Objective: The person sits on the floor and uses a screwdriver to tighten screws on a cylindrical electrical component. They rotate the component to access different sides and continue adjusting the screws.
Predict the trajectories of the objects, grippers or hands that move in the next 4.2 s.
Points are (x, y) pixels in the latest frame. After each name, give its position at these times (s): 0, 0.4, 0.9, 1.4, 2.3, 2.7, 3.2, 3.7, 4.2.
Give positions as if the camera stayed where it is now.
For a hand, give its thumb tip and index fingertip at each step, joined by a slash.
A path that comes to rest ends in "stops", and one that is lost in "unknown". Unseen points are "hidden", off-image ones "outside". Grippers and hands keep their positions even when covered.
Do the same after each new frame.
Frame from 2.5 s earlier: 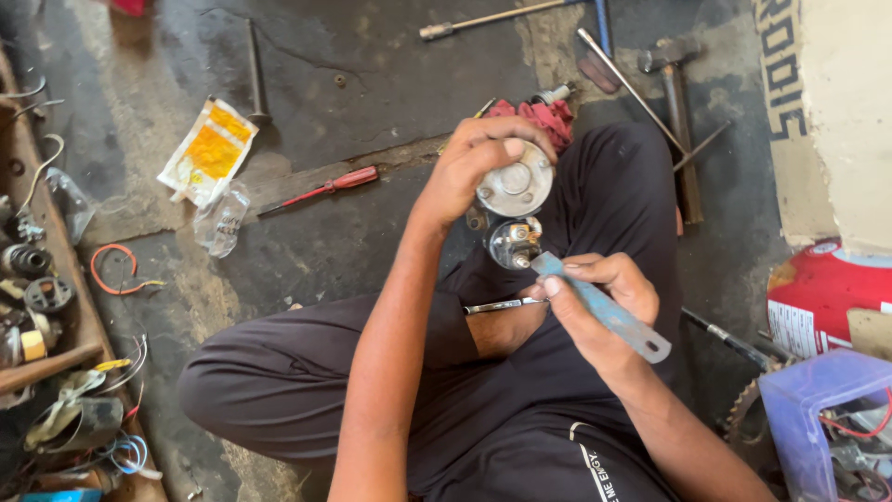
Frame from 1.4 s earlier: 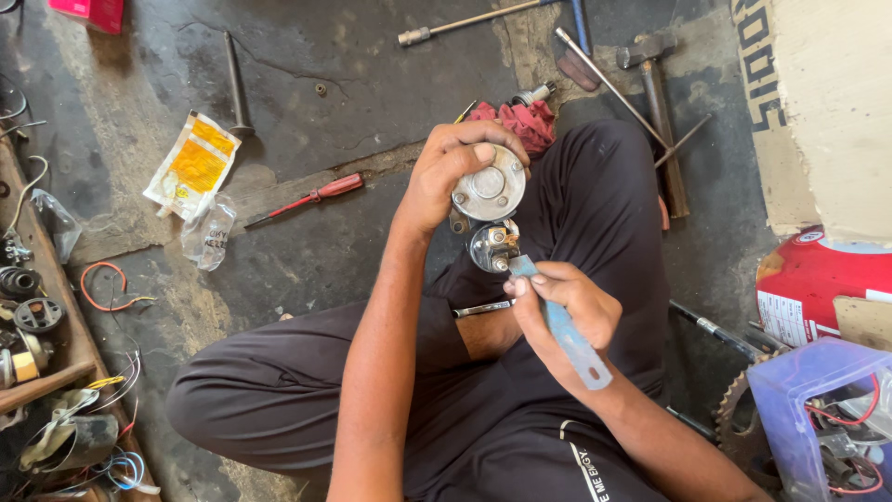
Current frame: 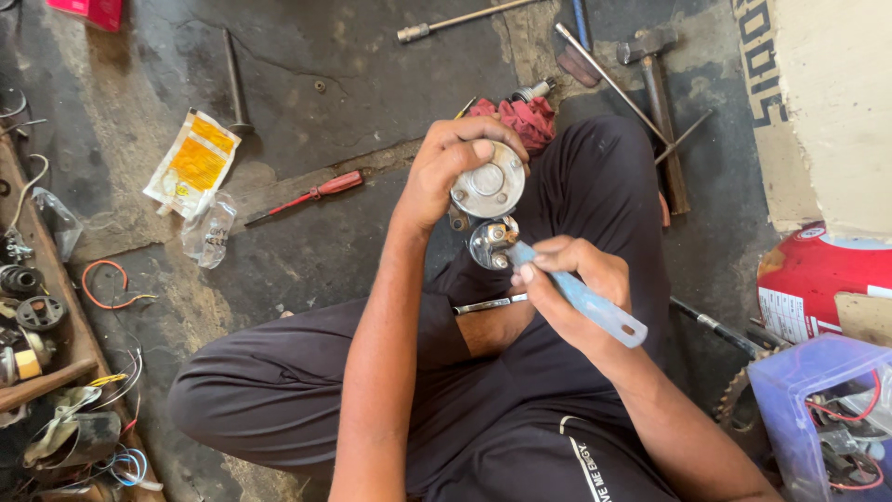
flat blue metal blade: (580, 296) (572, 312) (568, 312) (571, 302) (563, 265) (572, 246) (574, 247) (574, 248) (562, 252)
left hand: (484, 154)/(517, 157) (484, 151)/(517, 154) (481, 152)/(517, 155) (482, 157)/(516, 159) (525, 261)/(434, 178) stops
right hand: (527, 271)/(544, 271) (523, 273)/(542, 275) (524, 273)/(545, 278) (522, 280)/(538, 272) (550, 277)/(534, 256) (549, 262)/(540, 246) (550, 264)/(539, 247) (555, 265)/(548, 248) (542, 269)/(534, 251)

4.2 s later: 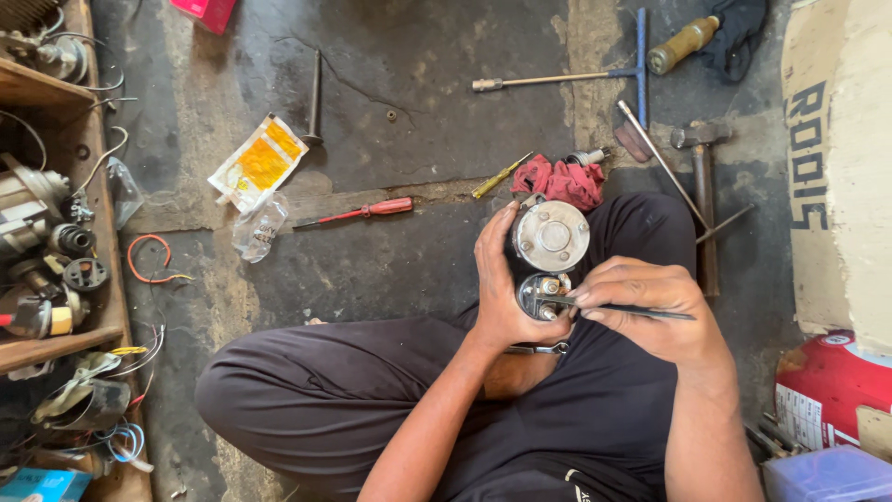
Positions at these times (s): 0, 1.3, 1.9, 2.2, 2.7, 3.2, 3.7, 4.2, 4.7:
flat blue metal blade: (619, 308) (630, 295) (633, 294) (614, 296) (731, 306) (560, 379) (582, 370) (587, 362) (587, 364)
left hand: (574, 305)/(508, 215) (574, 302)/(508, 213) (576, 300)/(509, 211) (573, 302)/(509, 211) (577, 317)/(511, 209) (531, 184)/(573, 200) (515, 192)/(554, 193) stops
right hand: (595, 320)/(592, 302) (602, 310)/(601, 292) (606, 307)/(602, 291) (592, 309)/(588, 295) (697, 308)/(700, 291) (533, 360)/(552, 359) (557, 344)/(568, 335) (562, 338)/(576, 329) (563, 339)/(576, 330)

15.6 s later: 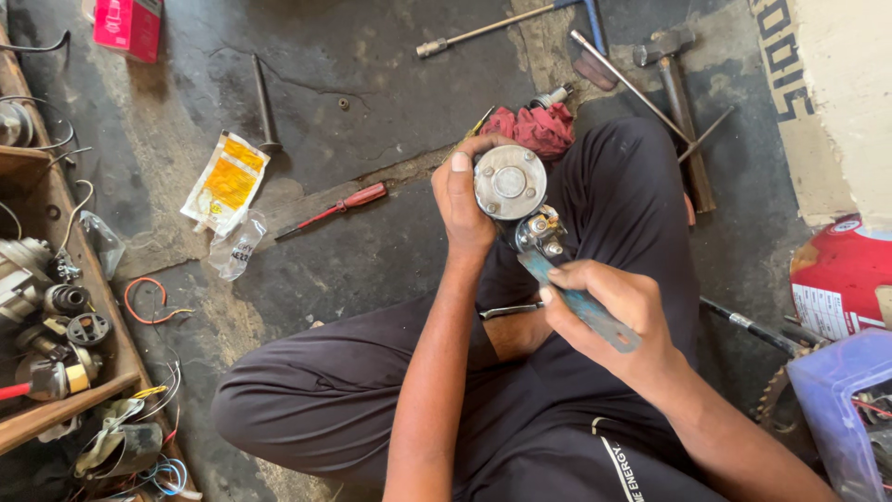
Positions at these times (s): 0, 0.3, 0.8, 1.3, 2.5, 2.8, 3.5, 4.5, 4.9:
flat blue metal blade: (577, 300) (625, 308) (652, 237) (642, 241) (659, 285) (574, 318) (574, 313) (610, 278) (607, 270)
left hand: (457, 154)/(506, 144) (459, 153)/(507, 144) (507, 241)/(451, 191) (563, 261)/(460, 191) (547, 268)/(459, 186) (555, 245)/(458, 177) (554, 247)/(460, 178) (529, 262)/(481, 153) (531, 264)/(481, 154)
right hand: (548, 293)/(559, 279) (594, 306)/(600, 300) (633, 226)/(646, 215) (620, 227)/(634, 214) (623, 272)/(641, 252) (545, 304)/(558, 292) (540, 298)/(555, 290) (583, 268)/(587, 263) (577, 260)/(585, 257)

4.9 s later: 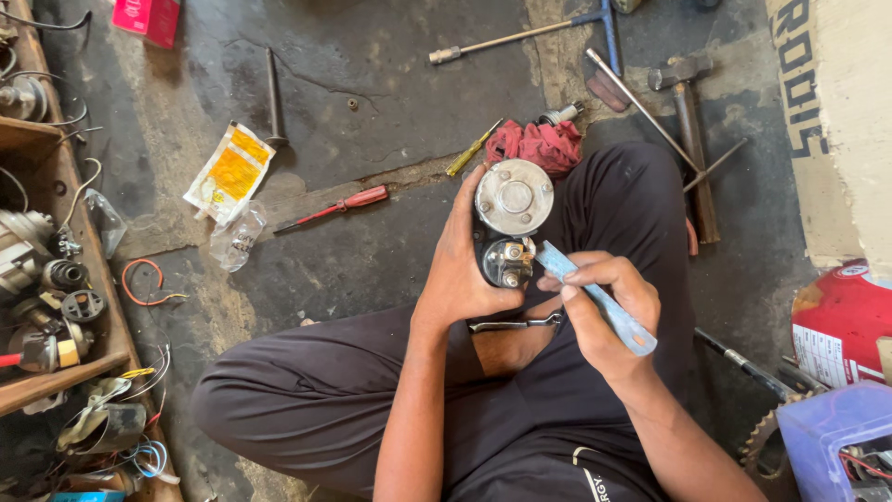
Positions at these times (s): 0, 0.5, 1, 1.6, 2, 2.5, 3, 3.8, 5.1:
starter motor with solenoid: (511, 218) (511, 217) (507, 223) (502, 219) (502, 218) (485, 222) (491, 219) (500, 217) (508, 218)
flat blue metal blade: (595, 297) (602, 303) (672, 272) (571, 269) (565, 255) (570, 264) (595, 269) (540, 311) (566, 300)
left hand: (519, 282)/(477, 166) (519, 281)/(477, 165) (523, 271)/(465, 185) (484, 277)/(474, 176) (485, 279)/(475, 179) (490, 283)/(447, 184) (501, 256)/(466, 184) (514, 251)/(465, 187) (530, 249)/(465, 193)
right hand: (566, 283)/(573, 281) (571, 295)/(574, 289) (635, 257)/(651, 236) (526, 243)/(534, 233) (526, 239)/(531, 229) (529, 249)/(534, 231) (562, 254)/(571, 224) (517, 271)/(522, 263) (533, 257)/(539, 251)

